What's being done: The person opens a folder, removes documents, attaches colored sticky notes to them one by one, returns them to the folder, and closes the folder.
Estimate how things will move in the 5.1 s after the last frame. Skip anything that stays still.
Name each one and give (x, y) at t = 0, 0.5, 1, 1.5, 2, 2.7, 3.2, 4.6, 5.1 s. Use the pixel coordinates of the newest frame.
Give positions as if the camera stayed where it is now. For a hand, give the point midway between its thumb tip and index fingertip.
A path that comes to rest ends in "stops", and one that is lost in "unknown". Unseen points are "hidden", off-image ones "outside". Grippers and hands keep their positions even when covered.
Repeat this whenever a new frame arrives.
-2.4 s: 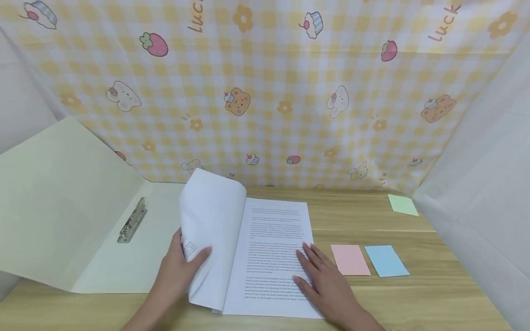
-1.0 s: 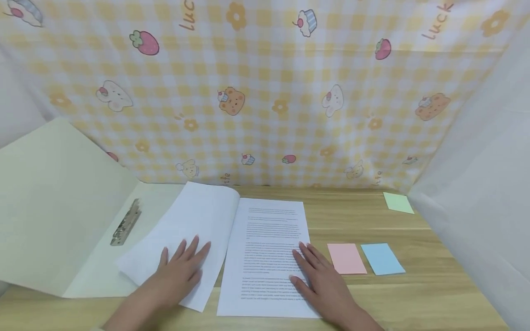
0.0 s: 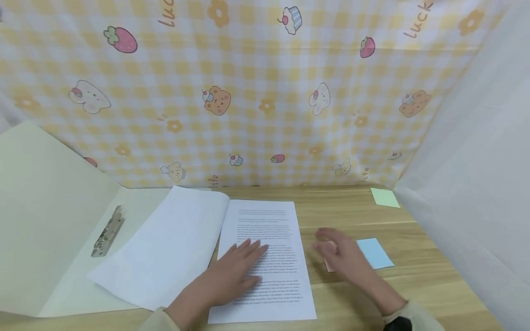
green sticky note pad: (385, 198) (385, 198) (382, 196) (378, 201) (368, 210) (368, 211) (373, 209) (311, 248) (296, 265)
right hand: (312, 239) (368, 206) (380, 205) (375, 211) (370, 216) (375, 219) (374, 211) (311, 230) (296, 251)

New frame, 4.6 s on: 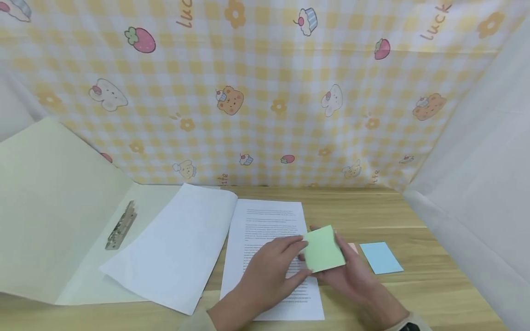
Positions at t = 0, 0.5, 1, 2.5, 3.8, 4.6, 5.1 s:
green sticky note pad: (323, 249) (308, 266) (308, 264) (296, 273) (342, 255) (414, 250) (412, 253)
single green sticky note: hidden hidden hidden (284, 244) (267, 227) (266, 242) (266, 241)
left hand: (305, 260) (312, 269) (305, 263) (277, 236) (256, 233) (256, 248) (256, 247)
right hand: (321, 231) (305, 251) (306, 248) (286, 267) (338, 256) (419, 242) (419, 251)

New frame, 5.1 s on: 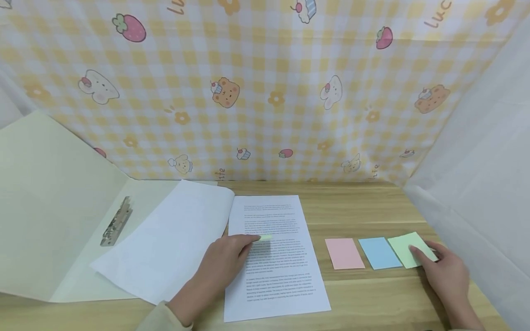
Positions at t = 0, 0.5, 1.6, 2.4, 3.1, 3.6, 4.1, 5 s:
single green sticky note: (263, 238) (263, 238) (269, 238) (262, 250) (264, 254) stops
left hand: (253, 244) (253, 244) (258, 243) (246, 236) (243, 244) (242, 245) (245, 252) (247, 253)
right hand: (419, 247) (416, 251) (270, 239) (271, 237) (272, 241) stops

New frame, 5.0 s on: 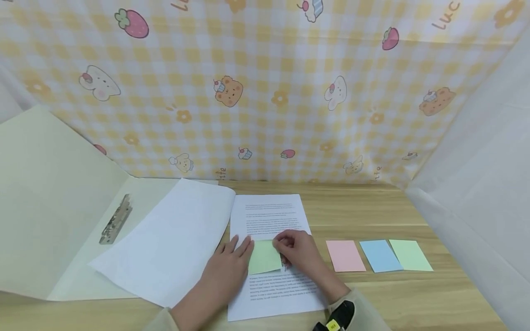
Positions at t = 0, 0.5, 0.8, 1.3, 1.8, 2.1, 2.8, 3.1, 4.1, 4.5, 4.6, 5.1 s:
left hand: (247, 254) (248, 255) (248, 257) (248, 256) (248, 256) (247, 256) (247, 255) (220, 238) (124, 253) (122, 249) (126, 249) (143, 257)
right hand: (271, 245) (259, 245) (241, 254) (237, 257) (254, 257) (269, 256) (281, 265) (283, 268) stops

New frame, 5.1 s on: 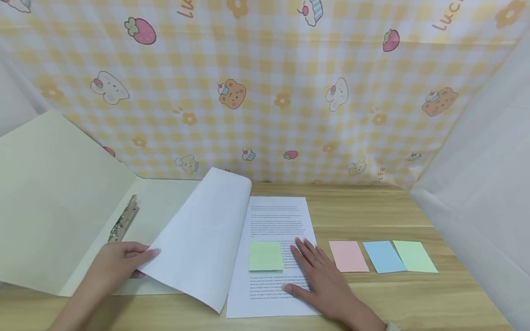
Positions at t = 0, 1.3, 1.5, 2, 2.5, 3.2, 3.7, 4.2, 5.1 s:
left hand: (149, 255) (219, 246) (237, 246) (282, 252) (303, 263) (313, 275) (283, 267) (231, 238) (241, 240)
right hand: (286, 268) (287, 265) (291, 259) (304, 246) (313, 239) (311, 241) (306, 248) (303, 255) (303, 260)

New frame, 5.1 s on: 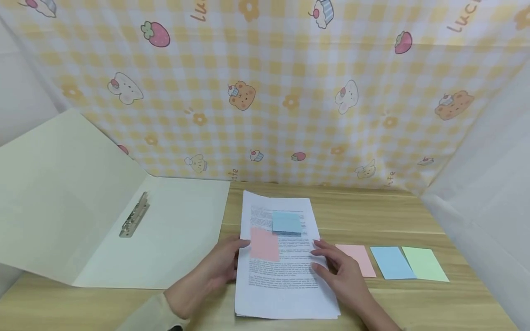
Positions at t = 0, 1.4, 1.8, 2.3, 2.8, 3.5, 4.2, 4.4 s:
stapled printed document: (282, 254) (267, 253) (271, 248) (268, 252) (266, 253) (266, 252) (264, 259) (261, 261)
pale folder with metal clip: (110, 214) (110, 214) (110, 214) (110, 215) (124, 218) (154, 229) (175, 232) (186, 234)
left hand: (247, 240) (220, 240) (163, 237) (144, 253) (161, 259) (189, 273) (211, 271) (217, 271)
right hand: (309, 263) (299, 252) (301, 250) (300, 251) (299, 252) (300, 250) (298, 251) (296, 251)

